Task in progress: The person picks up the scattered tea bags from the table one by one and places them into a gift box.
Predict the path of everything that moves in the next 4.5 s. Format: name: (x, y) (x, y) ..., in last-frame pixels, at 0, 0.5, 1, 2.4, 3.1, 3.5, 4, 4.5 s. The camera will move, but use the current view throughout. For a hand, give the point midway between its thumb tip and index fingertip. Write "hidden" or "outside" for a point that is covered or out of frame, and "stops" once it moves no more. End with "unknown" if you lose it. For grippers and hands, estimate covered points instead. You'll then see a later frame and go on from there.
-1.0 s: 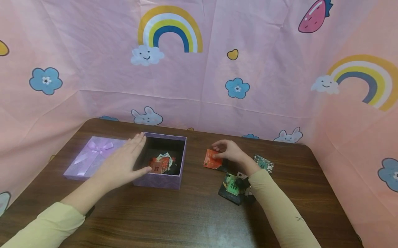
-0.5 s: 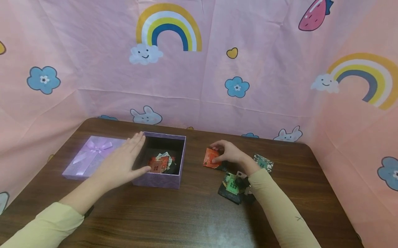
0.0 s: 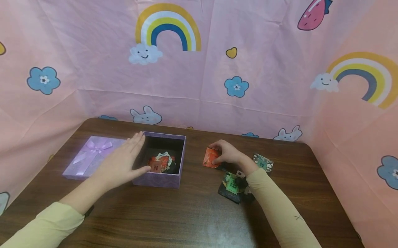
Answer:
orange tea bag: (212, 158) (212, 157) (215, 154) (208, 133) (187, 131) (173, 135) (163, 149) (160, 158)
right hand: (204, 155) (205, 153) (211, 145) (212, 125) (194, 124) (180, 128) (168, 139) (163, 149)

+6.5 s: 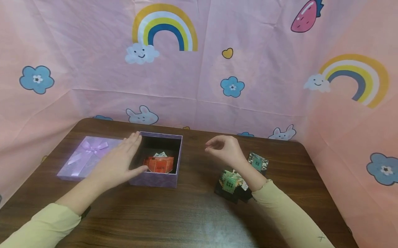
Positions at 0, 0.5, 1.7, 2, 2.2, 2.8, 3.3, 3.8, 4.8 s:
light green tea bag: (228, 185) (228, 185) (229, 185) (229, 184) (229, 183) (228, 184) (227, 180) (221, 168) (205, 150)
right hand: (199, 148) (218, 156) (230, 175) (229, 177) (228, 178) (228, 178) (228, 171) (222, 160) (203, 140)

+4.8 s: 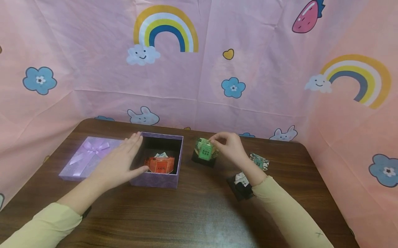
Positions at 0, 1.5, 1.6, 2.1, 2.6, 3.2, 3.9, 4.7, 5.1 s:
light green tea bag: (205, 151) (169, 139) (167, 141) (160, 151) (160, 156) (161, 163) stops
right hand: (204, 141) (170, 128) (167, 130) (160, 141) (159, 146) (159, 151) (160, 148) (186, 145) (204, 147)

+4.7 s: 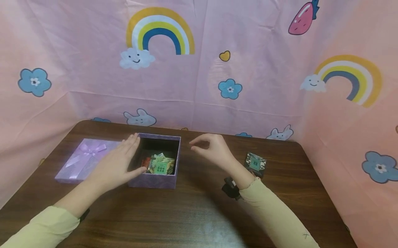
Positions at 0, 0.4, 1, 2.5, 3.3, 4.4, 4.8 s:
white tea bag: (242, 180) (242, 180) (242, 180) (240, 185) (239, 183) (232, 167) (224, 157)
right hand: (184, 146) (202, 149) (227, 157) (240, 177) (239, 179) (232, 159) (224, 147)

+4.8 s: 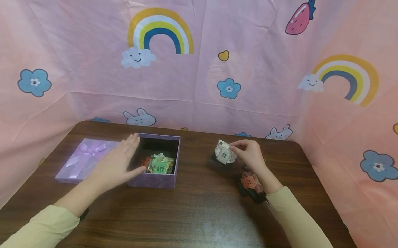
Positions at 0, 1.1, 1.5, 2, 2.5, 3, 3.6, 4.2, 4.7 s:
white tea bag: (224, 154) (184, 135) (167, 139) (160, 151) (159, 158) (159, 163) (162, 165) stops
right hand: (224, 147) (184, 125) (168, 129) (159, 142) (156, 148) (156, 154) (156, 153) (159, 147) (177, 140)

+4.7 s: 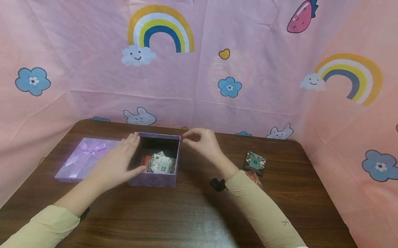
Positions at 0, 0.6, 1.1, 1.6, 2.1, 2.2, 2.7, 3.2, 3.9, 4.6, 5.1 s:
teal patterned tea bag: (254, 163) (254, 163) (254, 163) (254, 163) (254, 163) (254, 163) (254, 163) (254, 163) (253, 162) (252, 158) (251, 154)
right hand: (177, 139) (206, 135) (224, 137) (240, 142) (250, 146) (251, 147) (253, 152) (252, 156) (250, 160) (250, 154) (250, 146)

